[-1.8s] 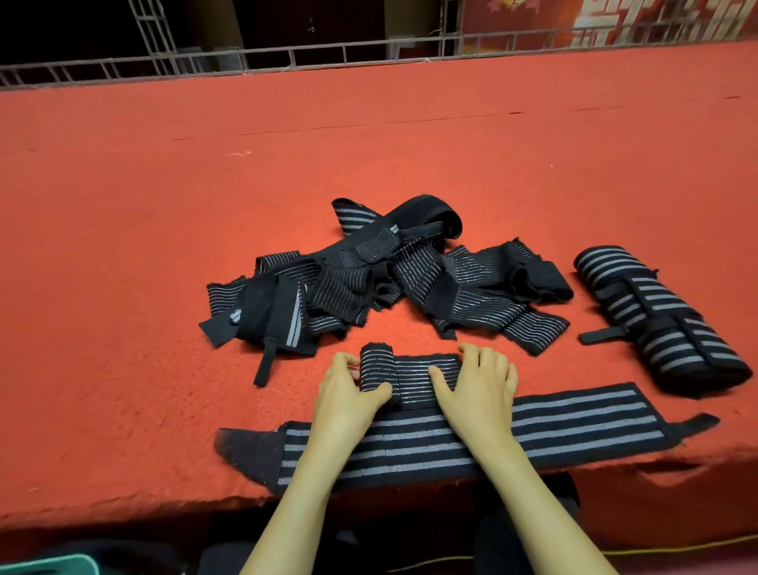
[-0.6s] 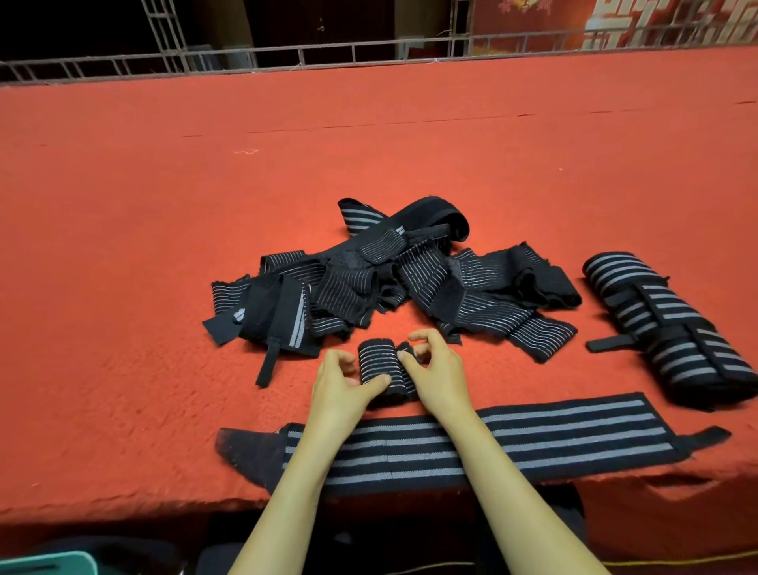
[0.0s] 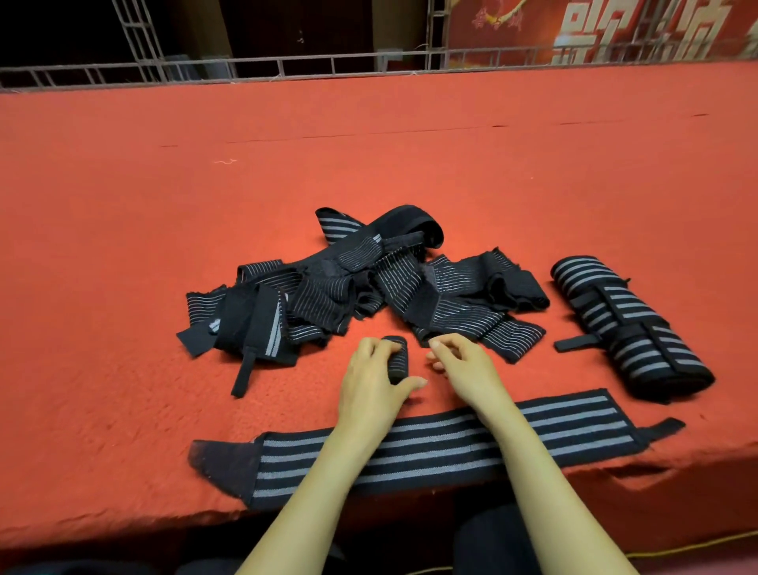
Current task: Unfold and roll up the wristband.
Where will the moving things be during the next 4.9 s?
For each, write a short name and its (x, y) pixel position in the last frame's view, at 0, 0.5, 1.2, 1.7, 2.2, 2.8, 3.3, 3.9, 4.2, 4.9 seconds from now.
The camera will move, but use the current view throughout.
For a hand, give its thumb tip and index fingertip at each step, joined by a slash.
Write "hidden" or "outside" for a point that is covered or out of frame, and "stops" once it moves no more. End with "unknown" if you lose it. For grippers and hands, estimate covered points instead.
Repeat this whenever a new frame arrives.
black pinstriped wristband: (394, 359) (414, 369) (395, 359) (380, 362) (191, 369) (167, 380) (160, 385) stops
black pinstriped wristband: (438, 312) (438, 312) (438, 312) (438, 312) (438, 312) (438, 312) (438, 312) (438, 312) (448, 310) (414, 344)
left hand: (422, 374)/(403, 351) (404, 375)/(380, 341) (391, 367)/(385, 324) (376, 364)/(361, 337) (186, 374)/(168, 351) (152, 383)/(162, 372) (324, 348)/(327, 328) (368, 316)/(352, 289) (369, 294)/(360, 267) (372, 332)/(368, 326)
right hand: (430, 341)/(424, 346) (417, 362)/(420, 329) (403, 371)/(398, 320) (390, 367)/(388, 326) (200, 367)/(205, 328) (179, 392)/(175, 360) (362, 329)/(357, 316) (397, 293)/(420, 266) (407, 319)/(400, 315) (444, 328)/(438, 334)

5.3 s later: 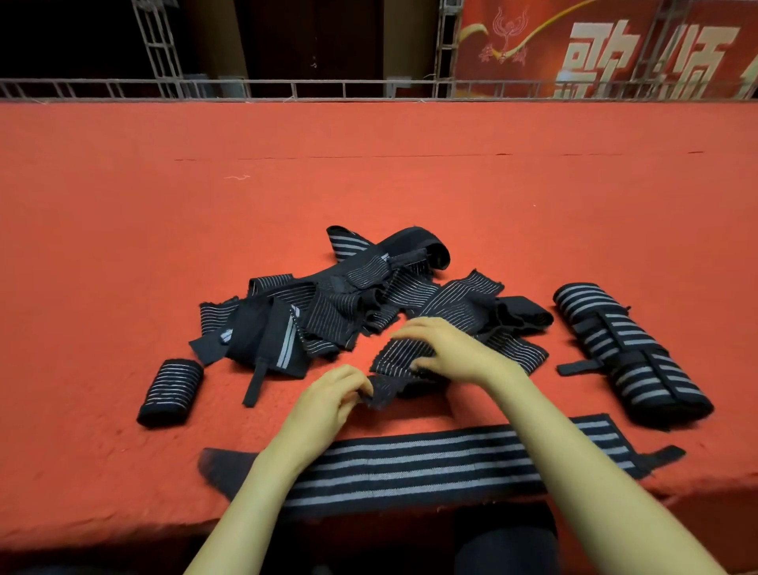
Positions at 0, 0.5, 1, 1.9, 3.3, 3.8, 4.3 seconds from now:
black pinstriped wristband: (409, 368) (415, 345) (389, 357) (407, 403) (414, 404) stops
black pinstriped wristband: hidden hidden (457, 305) (457, 305) (457, 305) (451, 298) (417, 298)
left hand: (356, 397)/(373, 392) (326, 375)/(340, 367) (296, 359)/(294, 346) (286, 423)/(286, 413) (387, 382)/(387, 372) (431, 304)/(432, 292) (424, 294)/(410, 287)
right hand: (409, 366)/(388, 333) (426, 265)/(428, 246) (455, 350)/(458, 340) (512, 387)/(535, 367) (451, 362)/(453, 339) (463, 292)/(466, 286) (432, 303)/(425, 294)

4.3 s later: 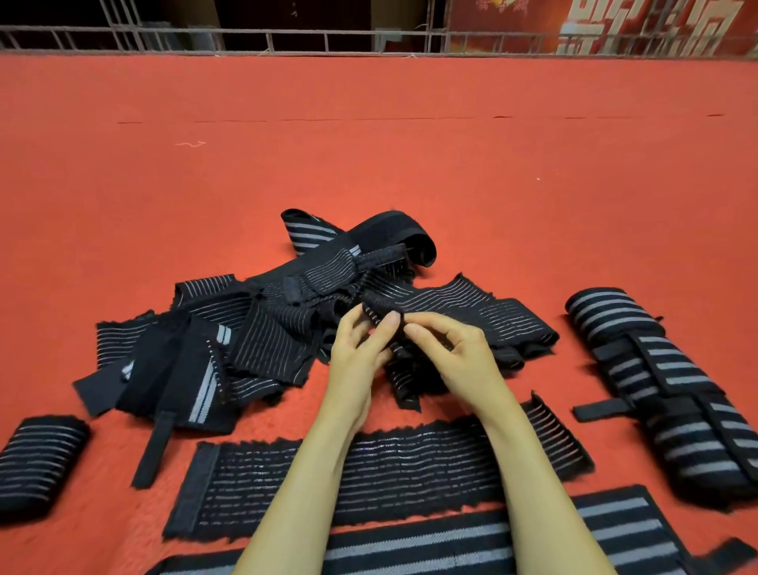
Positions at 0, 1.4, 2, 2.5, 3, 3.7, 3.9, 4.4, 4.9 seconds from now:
black pinstriped wristband: (388, 318) (361, 350) (336, 354) (288, 368) (323, 375) (311, 362) (347, 364) (384, 396) (369, 477)
left hand: (397, 314)/(380, 300) (321, 364)/(312, 341) (238, 380)/(230, 346) (144, 404)/(139, 371) (200, 423)/(195, 387) (183, 417)/(185, 377) (176, 417)/(165, 386) (169, 448)/(161, 434) (200, 492)/(190, 475)
right hand: (408, 327)/(398, 315) (392, 349)/(398, 326) (426, 329)/(431, 298) (417, 349)/(398, 322) (424, 321)/(447, 307) (429, 287)/(420, 266) (507, 301)/(504, 275) (573, 357)/(571, 347) (552, 412)/(555, 402)

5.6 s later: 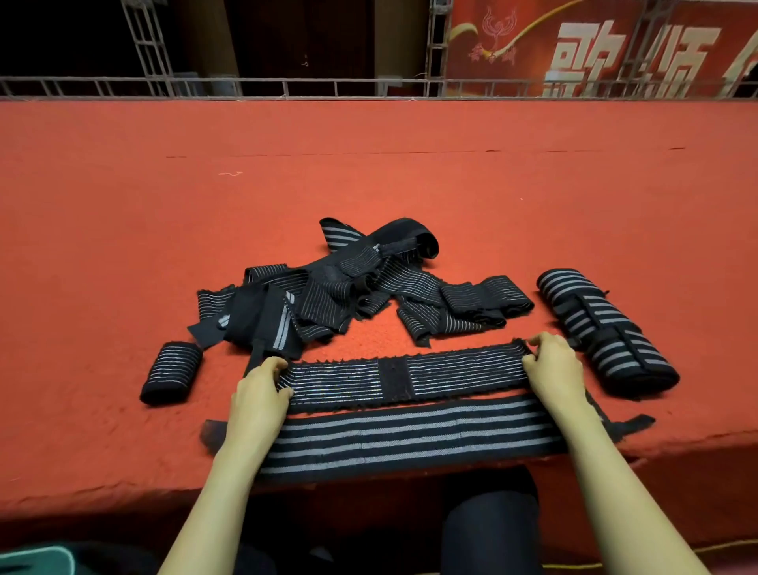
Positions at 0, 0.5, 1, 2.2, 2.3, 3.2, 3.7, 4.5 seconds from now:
black pinstriped wristband: (399, 378) (399, 378) (400, 380) (428, 374) (429, 373) (447, 371) (422, 373) (418, 375)
left hand: (289, 389)/(285, 364) (285, 385)/(268, 385) (285, 387)/(270, 377) (322, 386)/(325, 374) (334, 385)/(338, 379) (343, 385)/(336, 370) (357, 394)/(366, 383) (325, 389)/(314, 380)

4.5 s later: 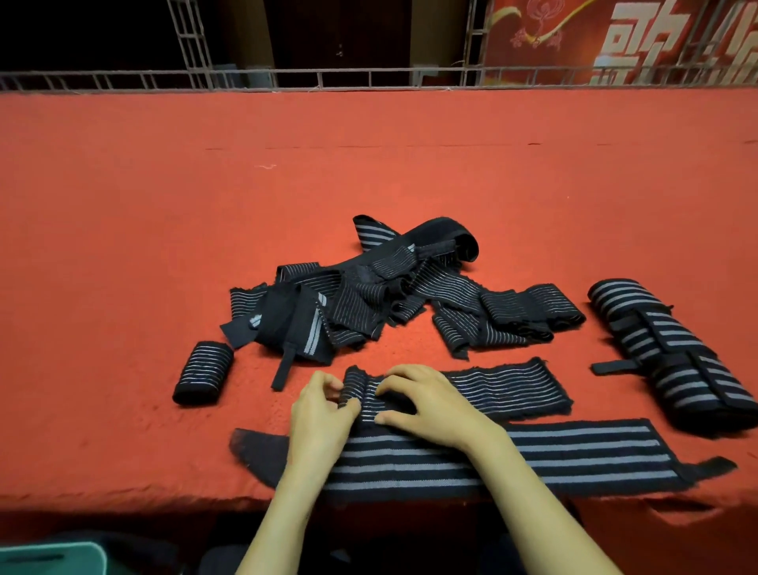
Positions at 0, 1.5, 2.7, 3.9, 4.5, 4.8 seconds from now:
black pinstriped wristband: (456, 391) (442, 381) (440, 382) (438, 382) (406, 386) (426, 384)
left hand: (357, 399)/(346, 390) (358, 392)/(353, 370) (426, 391)/(416, 361) (413, 380)/(394, 363) (380, 379)/(367, 362) (422, 382)/(422, 384)
right hand: (373, 419)/(375, 394) (371, 408)/(375, 374) (417, 416)/(423, 379) (484, 367)/(484, 355) (446, 374)/(446, 369) (446, 375)/(452, 370)

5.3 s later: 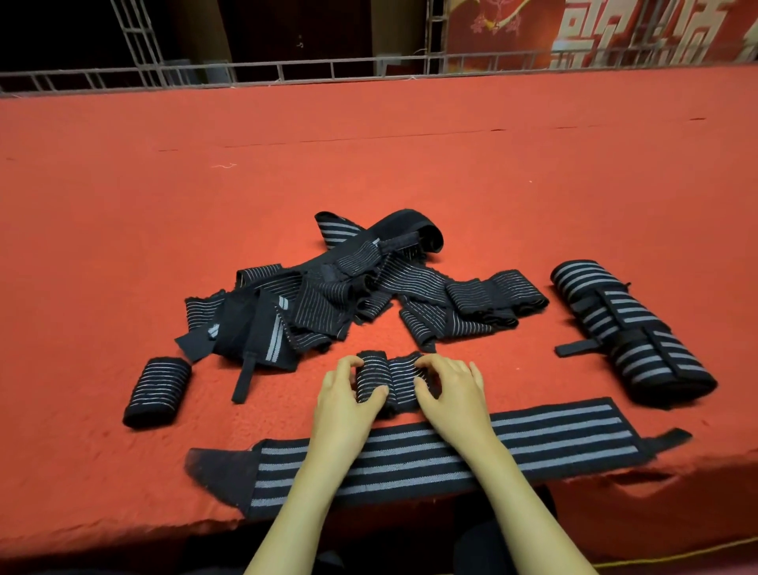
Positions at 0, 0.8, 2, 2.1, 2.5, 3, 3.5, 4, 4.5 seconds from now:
black pinstriped wristband: (158, 391) (158, 391) (158, 391) (158, 391) (158, 391) (116, 388) (122, 392) (106, 398) (106, 398)
black pinstriped wristband: (385, 382) (398, 381) (384, 374) (366, 368) (222, 367) (143, 391) (147, 389) (156, 386) (156, 386)
black pinstriped wristband: (390, 382) (398, 381) (384, 374) (366, 368) (222, 367) (143, 391) (147, 389) (156, 386) (156, 386)
left hand: (386, 385)/(368, 359) (387, 366)/(400, 364) (379, 387)/(375, 353) (365, 380)/(357, 341) (227, 375)/(205, 349) (109, 394)/(99, 389) (114, 397)/(112, 390) (161, 378)/(165, 360) (375, 347)/(377, 325)
right hand: (417, 375)/(414, 361) (422, 363)/(407, 359) (395, 387)/(398, 337) (378, 382)/(380, 340) (241, 368)/(246, 331) (169, 399)/(168, 368) (164, 412)/(170, 371) (218, 398)/(202, 369) (434, 339)/(443, 308)

